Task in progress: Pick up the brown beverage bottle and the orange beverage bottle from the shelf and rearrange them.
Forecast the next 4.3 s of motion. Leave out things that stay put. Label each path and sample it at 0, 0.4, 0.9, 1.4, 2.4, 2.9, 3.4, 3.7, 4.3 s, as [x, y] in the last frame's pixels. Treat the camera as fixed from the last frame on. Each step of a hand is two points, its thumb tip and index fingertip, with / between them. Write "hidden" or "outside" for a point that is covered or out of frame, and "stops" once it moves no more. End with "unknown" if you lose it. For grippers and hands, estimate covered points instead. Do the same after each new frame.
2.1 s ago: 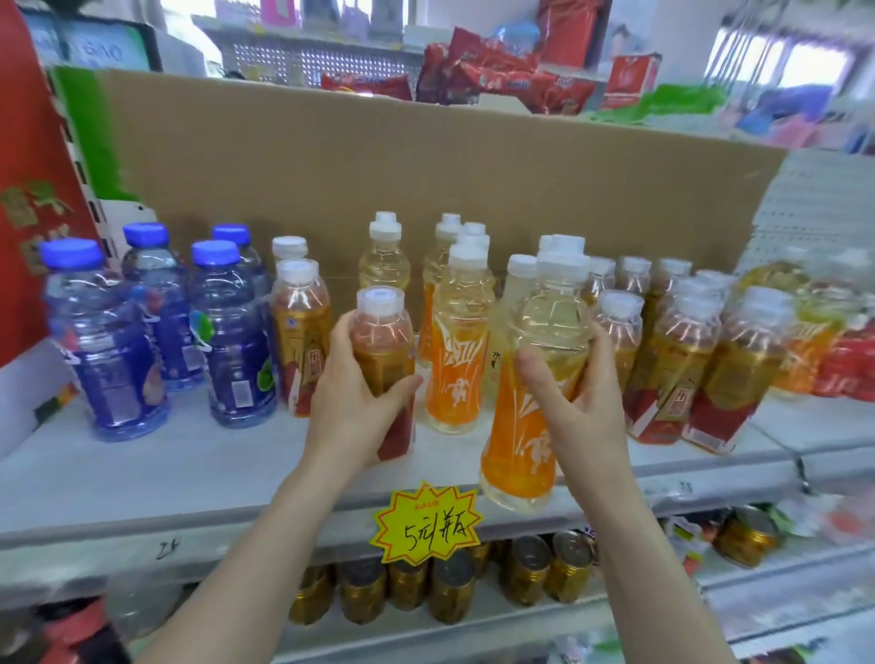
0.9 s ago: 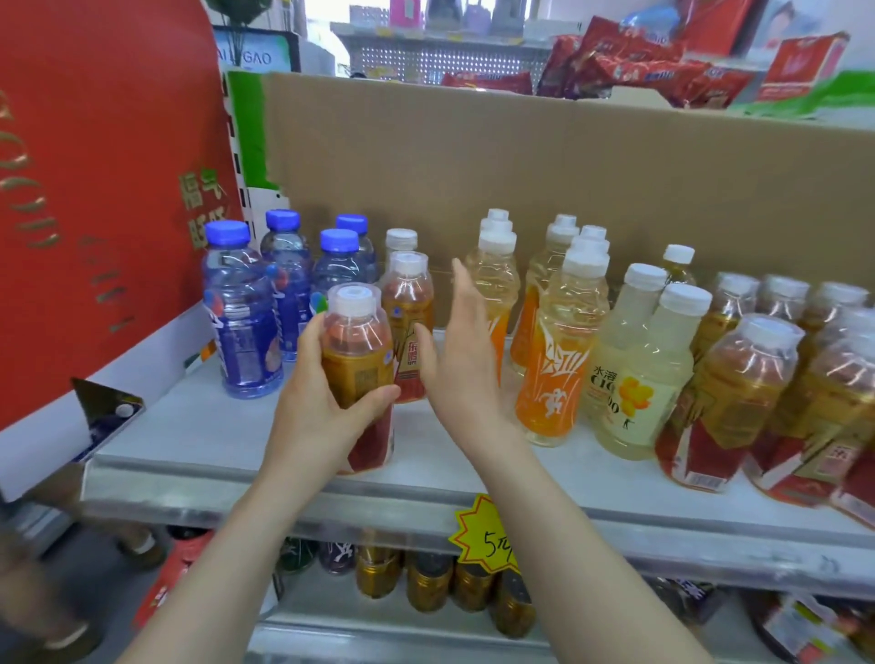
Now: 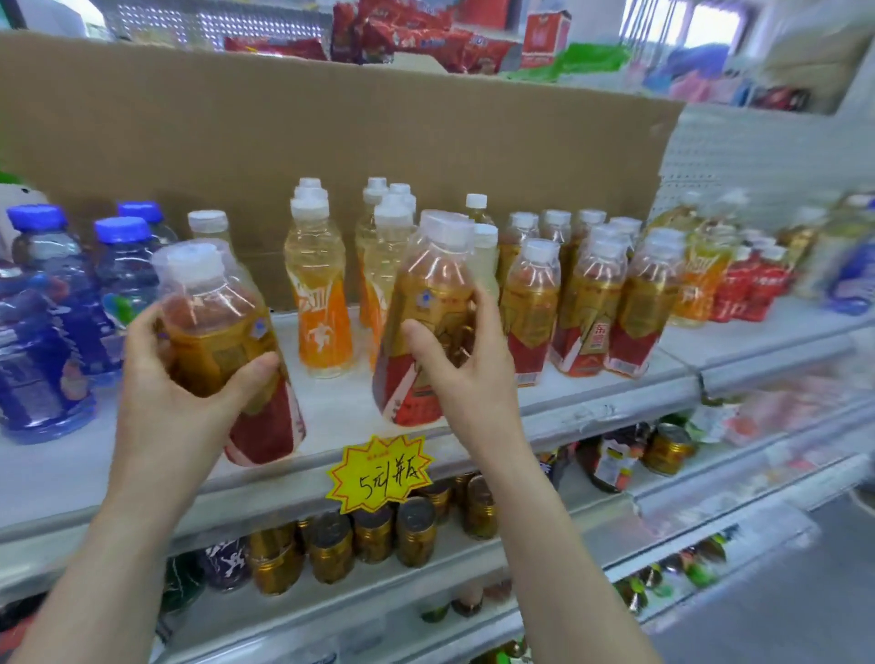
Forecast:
brown tea bottle with gold and red label: [230, 356] [474, 355] [628, 312] [575, 299] [575, 296] stops
brown tea bottle with gold and red label: [427, 322] [646, 340] [750, 305] [725, 299] [661, 289] stops
pale C100 juice bottle: [212, 233] [212, 233] [212, 233] [212, 233] [212, 233] [212, 233] [234, 286] [272, 309] [302, 343]
pale C100 juice bottle: [483, 260] [483, 260] [483, 260] [483, 260] [483, 260] [483, 260] [483, 260] [483, 260] [452, 322]
left hand: [274, 360]/[196, 293] [536, 368]/[468, 303] [674, 304]/[626, 263] [612, 293]/[559, 256] [615, 334]/[614, 284] [386, 340]/[369, 301] [241, 232]/[178, 213] [275, 242]/[252, 234] [322, 309]/[293, 291]
right hand: [409, 324]/[447, 275] [626, 345]/[662, 303] [736, 311]/[752, 272] [712, 304]/[731, 264] [655, 285]/[675, 250] [513, 275]/[519, 233] [496, 273]/[509, 235] [481, 261]/[485, 220] [439, 283]/[483, 232]

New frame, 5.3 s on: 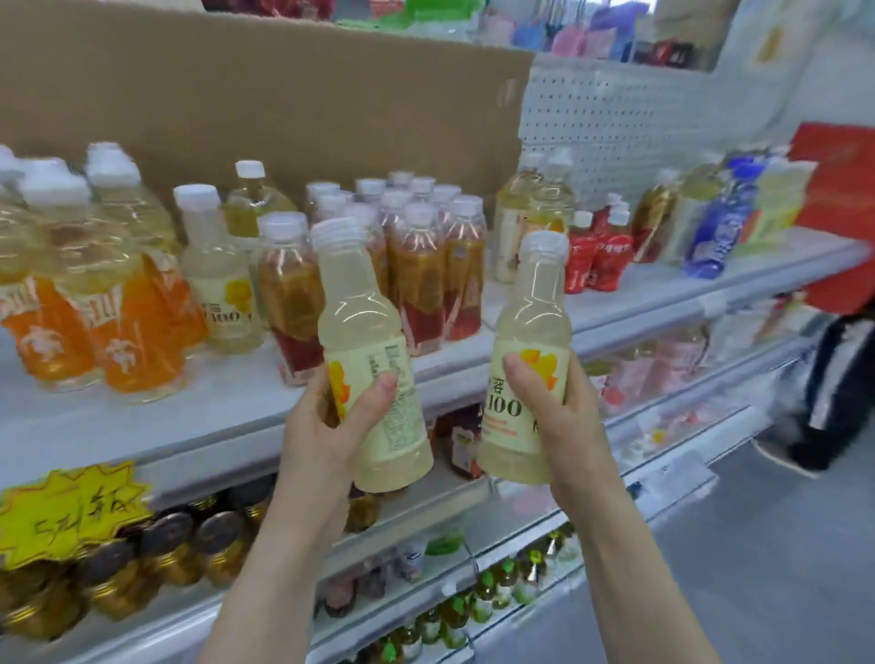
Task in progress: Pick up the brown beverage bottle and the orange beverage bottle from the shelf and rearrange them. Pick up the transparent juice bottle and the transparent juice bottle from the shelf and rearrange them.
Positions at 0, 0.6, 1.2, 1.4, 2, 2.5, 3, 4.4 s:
pale C100 juice bottle: [372, 359] [627, 332] [709, 237] [711, 230] [757, 227] [781, 226] [802, 213] [780, 209]
pale C100 juice bottle: [528, 359] [760, 342] [806, 255] [818, 232] [802, 212] [776, 204] [869, 156] [869, 156]
left hand: [398, 386]/[379, 349] [690, 341]/[656, 325] [761, 240]/[738, 225] [768, 231]/[745, 214] [833, 228]/[808, 213] [857, 229]/[836, 211] [846, 221]/[820, 199] [783, 230]/[770, 203]
right hand: [507, 368]/[510, 353] [765, 339]/[748, 332] [793, 248]/[807, 243] [810, 228]/[820, 225] [793, 214]/[798, 206] [769, 211]/[779, 189] [850, 177]/[834, 168] [805, 190]/[818, 163]

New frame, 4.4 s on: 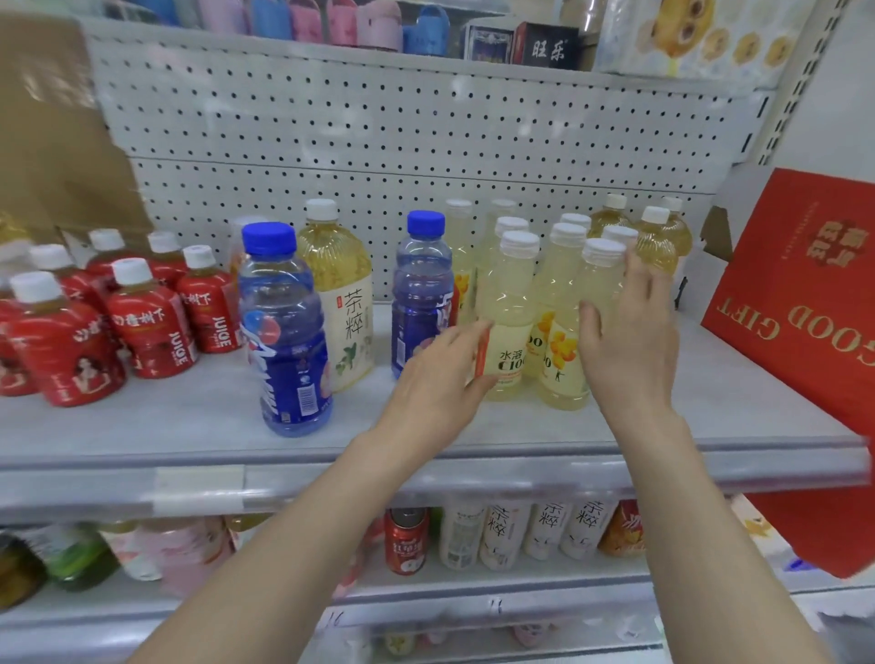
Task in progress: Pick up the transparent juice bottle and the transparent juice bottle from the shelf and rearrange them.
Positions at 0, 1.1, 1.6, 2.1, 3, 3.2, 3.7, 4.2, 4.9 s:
large clear tea bottle with white label: outside outside outside outside outside outside [230, 499] [609, 402] [725, 312]
orange sports drink bottle: hidden outside outside outside outside outside [426, 567] [808, 492] [852, 328]
left hand: [495, 375]/[490, 314] outside outside outside outside outside [131, 558]/[191, 412] [658, 431]/[582, 328] [768, 313]/[704, 257]
right hand: [590, 302]/[632, 249] outside outside outside outside outside [346, 548]/[480, 455] [823, 458]/outside [868, 299]/outside

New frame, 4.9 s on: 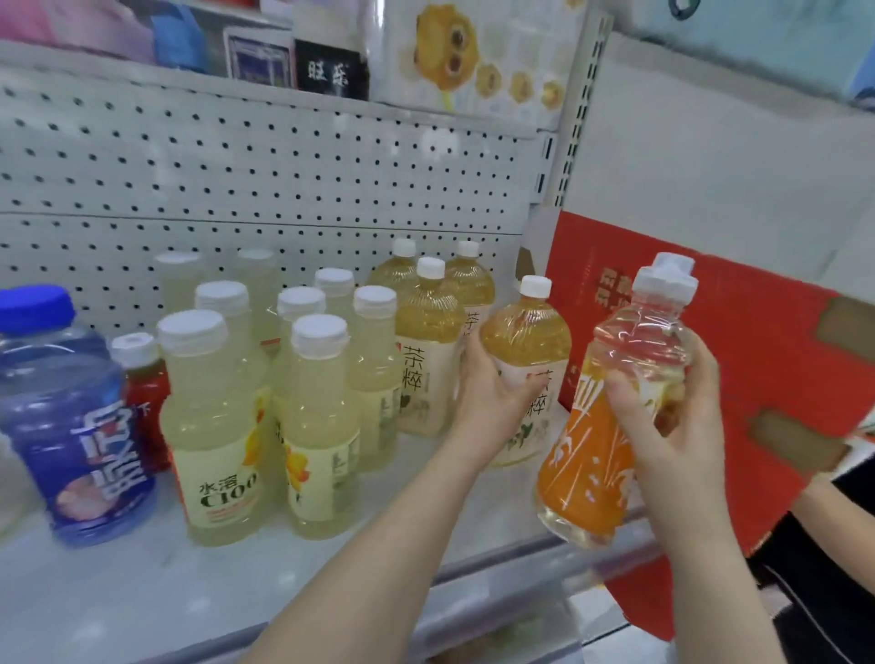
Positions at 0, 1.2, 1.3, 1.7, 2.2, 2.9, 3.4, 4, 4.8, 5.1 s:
orange sports drink bottle: [615, 404] [42, 505] outside outside outside outside hidden hidden hidden hidden
blue drink bottle: [71, 418] [71, 418] [71, 418] [71, 418] [52, 426] outside hidden hidden hidden hidden
left hand: [551, 378]/[490, 314] [151, 611]/[44, 538] outside outside unknown
right hand: [615, 380]/[669, 322] [300, 389]/[337, 313] [293, 392]/[335, 319] [285, 381]/[348, 312] outside/[104, 371] unknown

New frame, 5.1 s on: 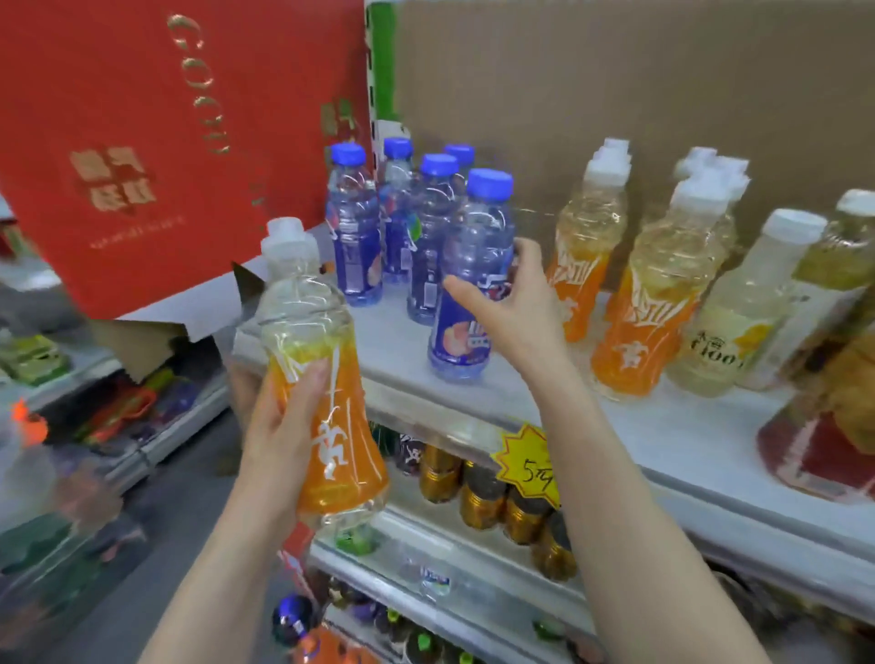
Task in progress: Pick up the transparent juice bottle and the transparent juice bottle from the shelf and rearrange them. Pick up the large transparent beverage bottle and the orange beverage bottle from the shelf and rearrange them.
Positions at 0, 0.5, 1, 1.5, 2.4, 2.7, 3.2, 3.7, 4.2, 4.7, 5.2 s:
pale C100 juice bottle: [740, 308] [740, 308] [740, 308] [738, 307] [734, 305] [729, 318] [726, 368] outside outside outside outside
orange sports drink bottle: [319, 381] [346, 358] [535, 353] [760, 331] [671, 285] stops
blue drink bottle: [472, 277] [437, 255] stops
orange sports drink bottle: [656, 290] [656, 290] [656, 290] [656, 290] [569, 286] stops
large clear tea bottle with white label: [813, 294] [813, 294] [813, 294] [813, 294] [813, 294] [813, 294] [813, 294] [813, 291] [770, 301] [743, 345] [743, 350]
left hand: [329, 359]/[321, 350] [339, 341]/[346, 322] [556, 373]/[538, 318] [682, 326]/[647, 268] [597, 319]/[561, 257] [585, 323]/[557, 261] [587, 355]/[545, 293] [859, 295]/[800, 232] [860, 302]/[788, 226] [838, 347]/[766, 254] [866, 402]/[739, 317]
right hand: [449, 282]/[490, 250] [412, 264]/[459, 222] [508, 277]/[578, 201] [753, 261]/[857, 184] [788, 227]/[853, 188] [773, 252]/[826, 206] [675, 378]/[764, 341] outside outside outside outside

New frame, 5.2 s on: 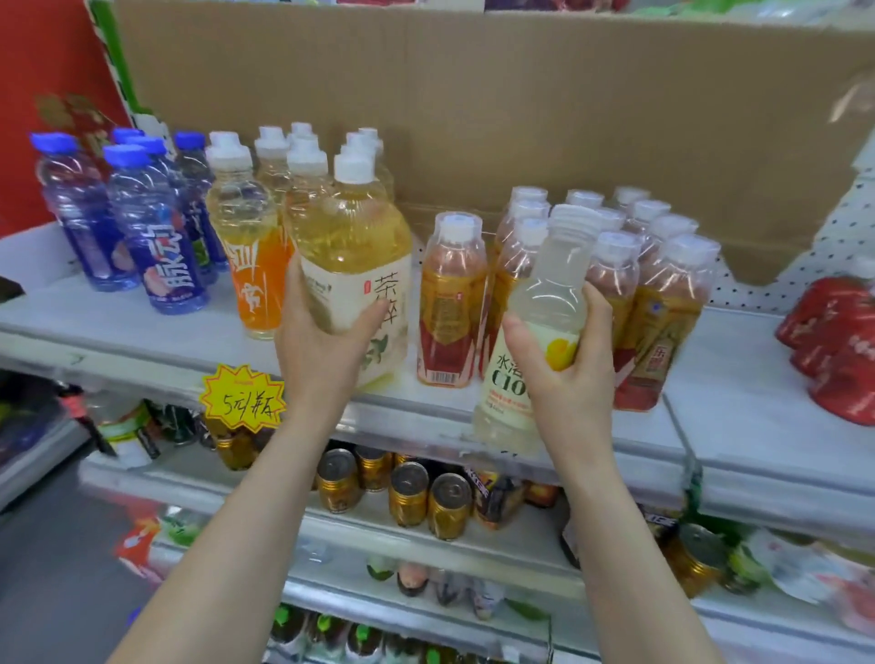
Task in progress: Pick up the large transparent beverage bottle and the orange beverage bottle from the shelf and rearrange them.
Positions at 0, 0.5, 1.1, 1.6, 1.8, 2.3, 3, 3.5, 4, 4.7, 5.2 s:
pale C100 juice bottle: [539, 335] [633, 503] outside outside outside outside outside stops
large clear tea bottle with white label: [355, 277] [419, 511] outside outside outside outside outside outside outside outside outside
left hand: [388, 296]/[310, 246] [421, 485]/[413, 450] outside outside outside outside outside outside outside outside outside
right hand: [509, 321]/[566, 276] [612, 466]/[674, 423] outside outside outside outside outside outside outside outside outside

